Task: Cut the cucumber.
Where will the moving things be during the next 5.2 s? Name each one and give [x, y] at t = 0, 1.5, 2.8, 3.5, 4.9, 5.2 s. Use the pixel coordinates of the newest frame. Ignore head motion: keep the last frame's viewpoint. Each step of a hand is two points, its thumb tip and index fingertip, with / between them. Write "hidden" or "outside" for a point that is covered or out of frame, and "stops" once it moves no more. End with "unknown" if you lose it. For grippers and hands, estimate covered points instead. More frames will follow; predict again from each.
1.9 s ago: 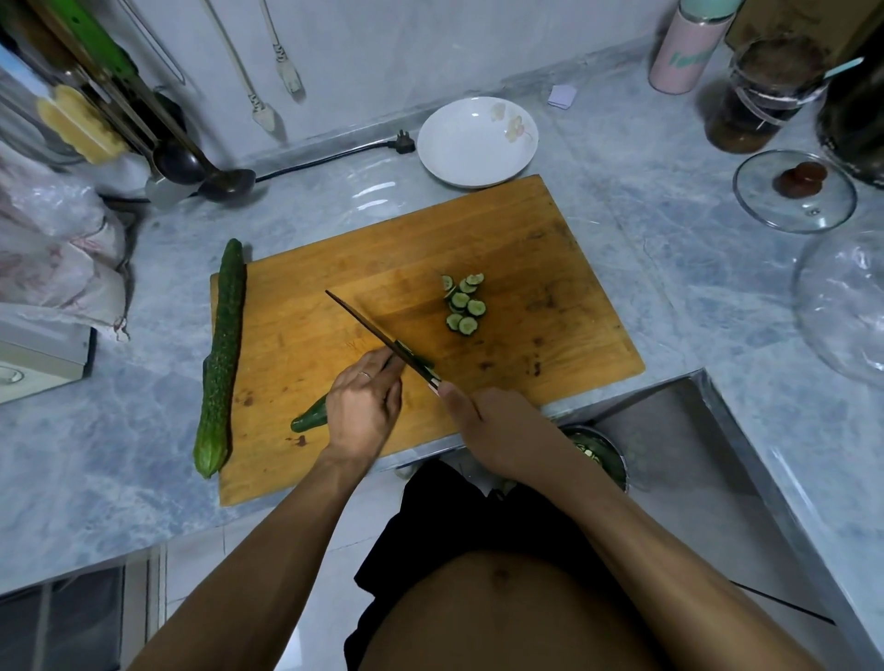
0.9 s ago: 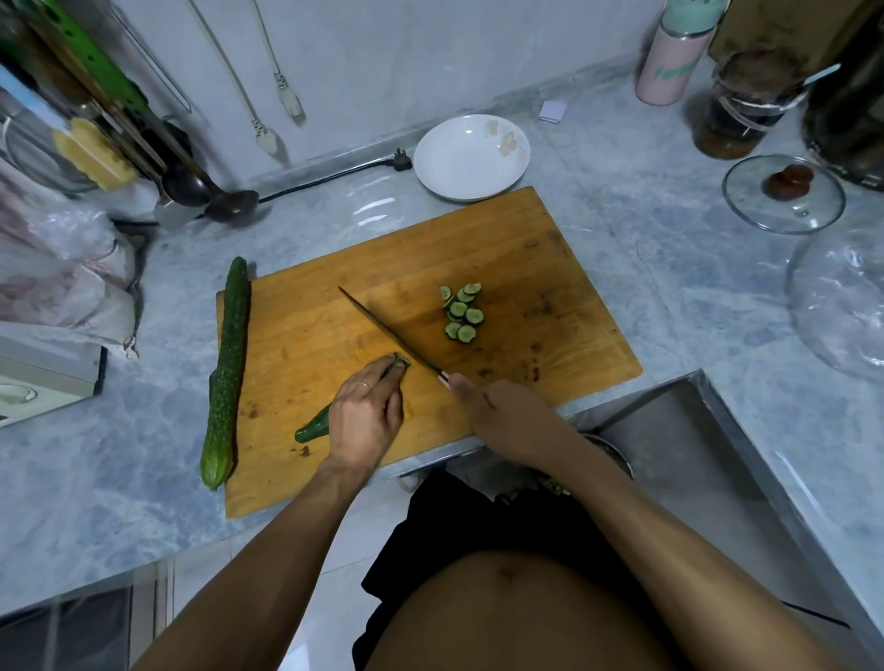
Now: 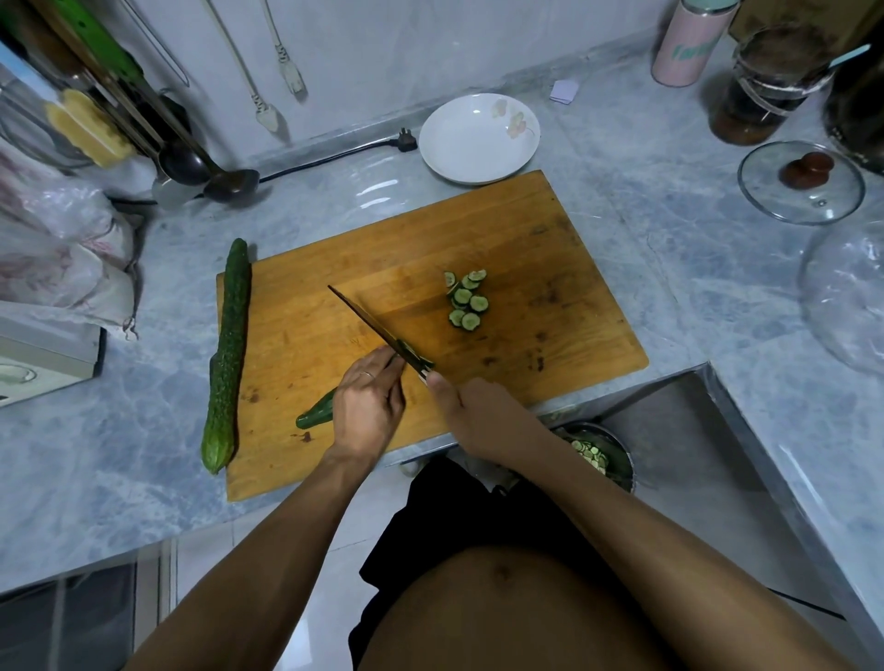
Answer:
kitchen knife with patterned blade: [392, 343] [391, 348] [462, 334] [493, 333] [387, 358] [380, 359]
left hand: [390, 376]/[401, 363] [392, 374]/[400, 365] [401, 327]/[412, 313] [475, 324]/[498, 325] [388, 377]/[391, 361] [388, 377]/[390, 359]
right hand: [427, 372]/[452, 430] [428, 382]/[451, 438] [490, 360]/[537, 370] [512, 363]/[549, 358] [434, 394]/[474, 448] [425, 395]/[461, 448]

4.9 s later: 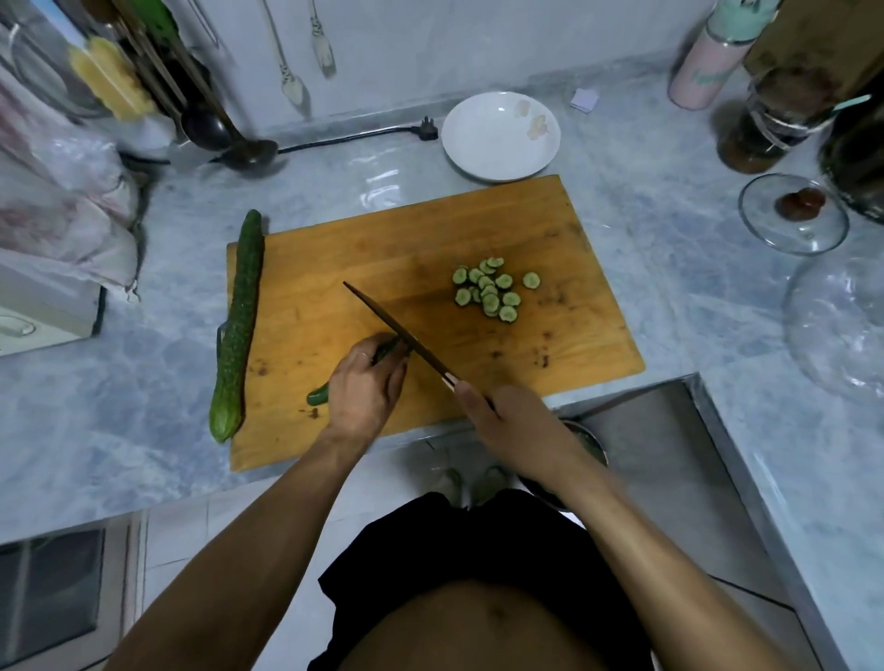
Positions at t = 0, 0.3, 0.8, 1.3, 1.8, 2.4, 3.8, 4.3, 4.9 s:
kitchen knife with patterned blade: [412, 343] [406, 344] [406, 341] [414, 327] [396, 341] [388, 330] [426, 349] [419, 344] [404, 329]
right hand: [454, 381]/[488, 435] [447, 381]/[477, 434] [448, 372]/[474, 427] [450, 359]/[465, 415] [443, 377]/[470, 434] [429, 358]/[454, 412] [469, 372]/[501, 424] [460, 370]/[489, 425] [444, 354]/[469, 410]

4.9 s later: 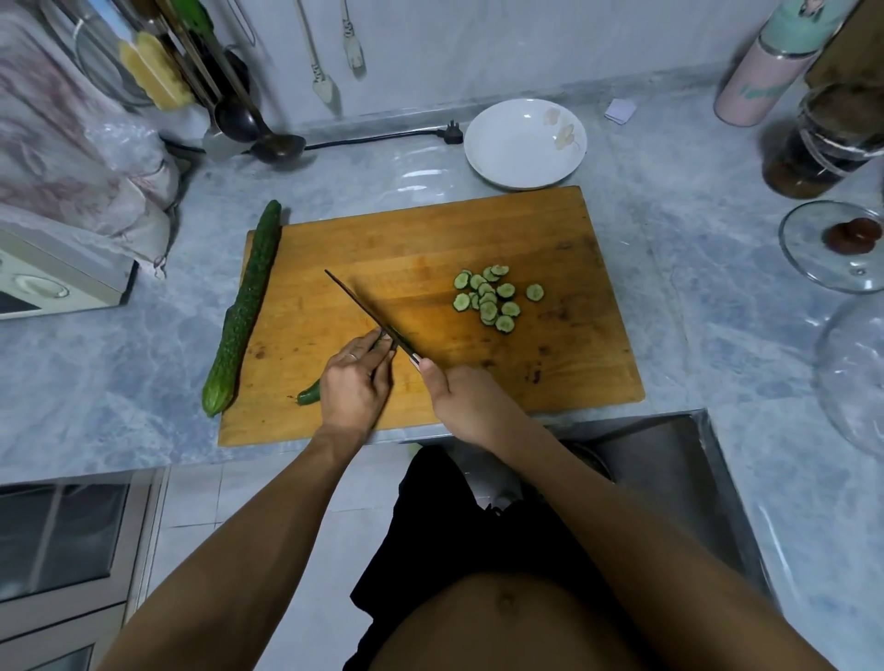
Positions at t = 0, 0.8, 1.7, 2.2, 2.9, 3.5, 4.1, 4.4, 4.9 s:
kitchen knife with patterned blade: [384, 327] [385, 336] [380, 325] [443, 302] [478, 334] [463, 339] [385, 339] [378, 344] [378, 336]
left hand: [382, 361]/[388, 346] [385, 358]/[388, 350] [384, 357]/[385, 348] [374, 333]/[378, 316] [466, 318]/[495, 306] [380, 296]/[406, 277] [366, 369]/[375, 343] stops
right hand: [422, 356]/[441, 416] [429, 363]/[451, 420] [414, 352]/[434, 411] [482, 338]/[519, 372] [500, 367]/[529, 362] [495, 374]/[527, 389] [430, 372]/[471, 412] [424, 376]/[462, 415] [423, 359]/[451, 412]

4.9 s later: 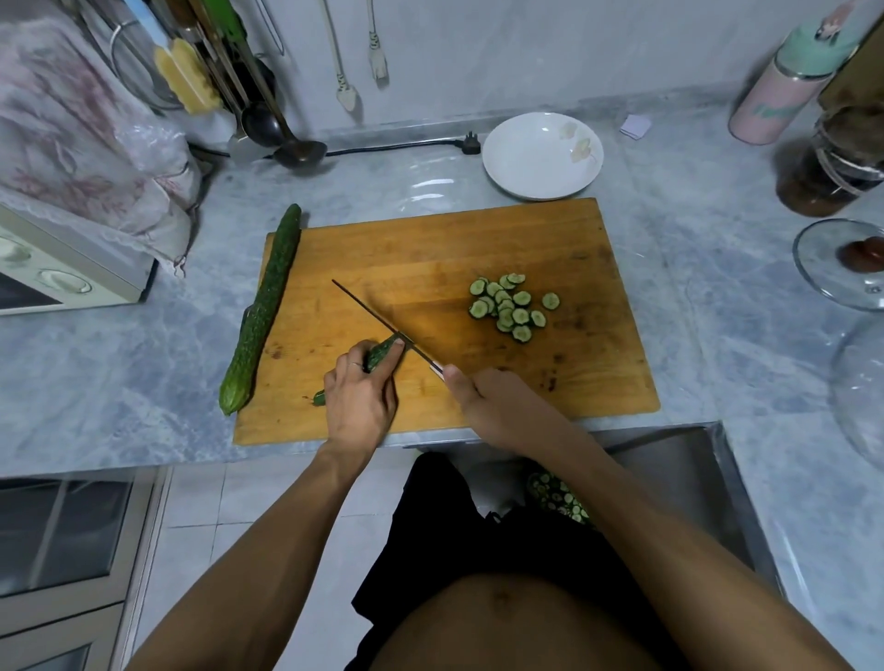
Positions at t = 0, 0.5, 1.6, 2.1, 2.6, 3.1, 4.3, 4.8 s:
right hand: [444, 363]/[470, 417] [438, 354]/[460, 411] [435, 365]/[462, 422] [433, 356]/[453, 415] [447, 363]/[475, 419] [439, 376]/[464, 434] [446, 373]/[474, 428] [441, 378]/[472, 435]

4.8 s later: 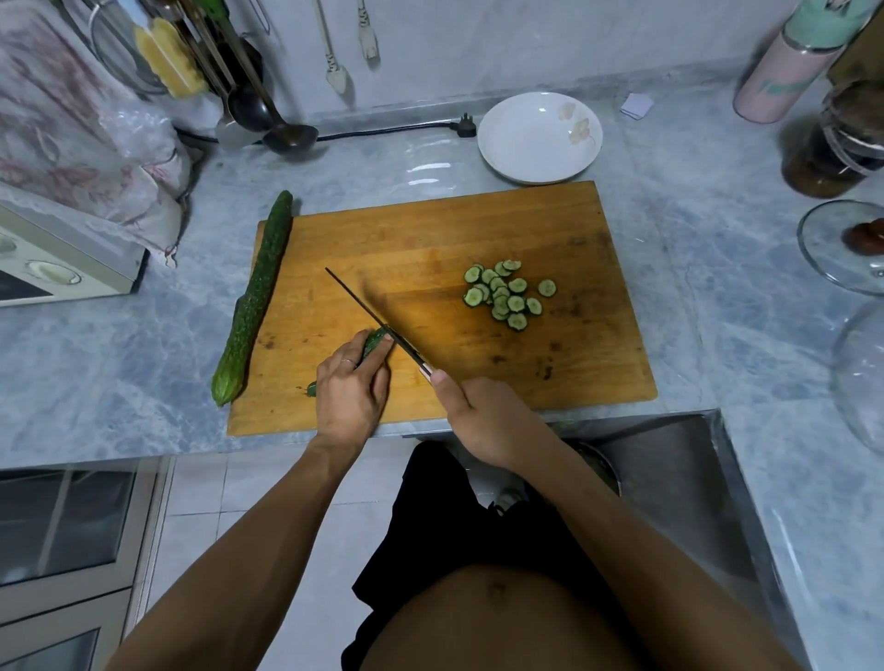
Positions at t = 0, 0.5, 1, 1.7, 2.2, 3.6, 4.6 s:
kitchen knife with patterned blade: [391, 335] [387, 324] [397, 321] [387, 341] [381, 329] [376, 337] [419, 287]
right hand: [433, 367]/[463, 425] [423, 353]/[448, 412] [434, 349]/[459, 409] [427, 376]/[460, 432] [422, 360]/[446, 421] [416, 369]/[445, 430] [456, 318]/[474, 376]

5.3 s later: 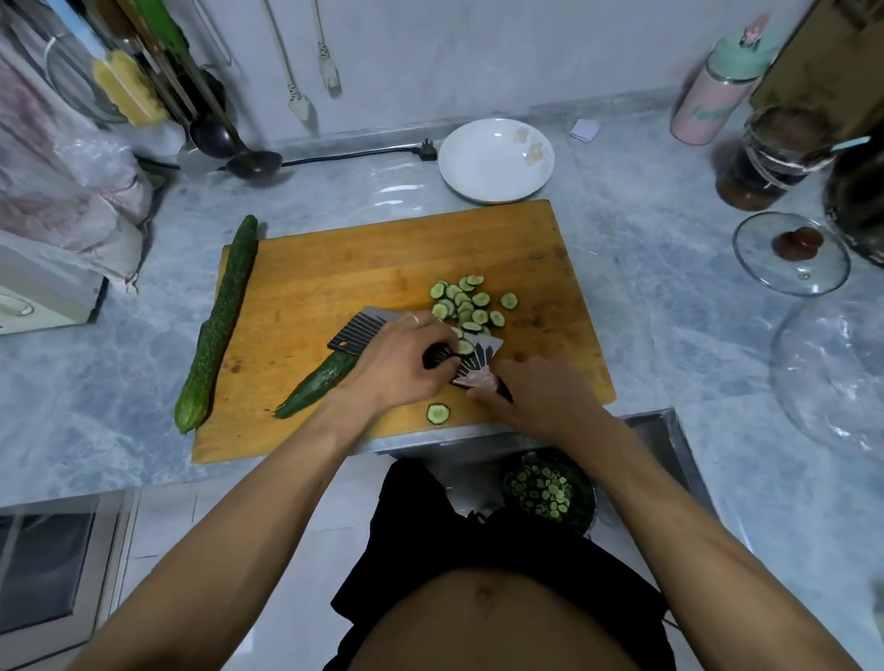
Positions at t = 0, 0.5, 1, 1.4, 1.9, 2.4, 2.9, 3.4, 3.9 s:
kitchen knife with patterned blade: [449, 357] [461, 360] [476, 331] [501, 324] [439, 330] [370, 364] [359, 366] [342, 350] [347, 341]
round cucumber slice: [438, 414] [438, 414] [440, 412] [446, 342] [431, 332] stops
left hand: [455, 360]/[454, 349] [447, 324]/[464, 319] [444, 421]/[446, 403] [436, 352]/[444, 341] [354, 376]/[352, 363] [356, 379]/[353, 366] [350, 373]/[350, 361] stops
right hand: [467, 385]/[506, 387] [484, 393]/[516, 391] [512, 376]/[535, 410] [541, 378]/[560, 426] [480, 374]/[507, 422] [420, 389]/[453, 437] [406, 392]/[441, 440] [385, 374]/[412, 428] [390, 361]/[415, 418]

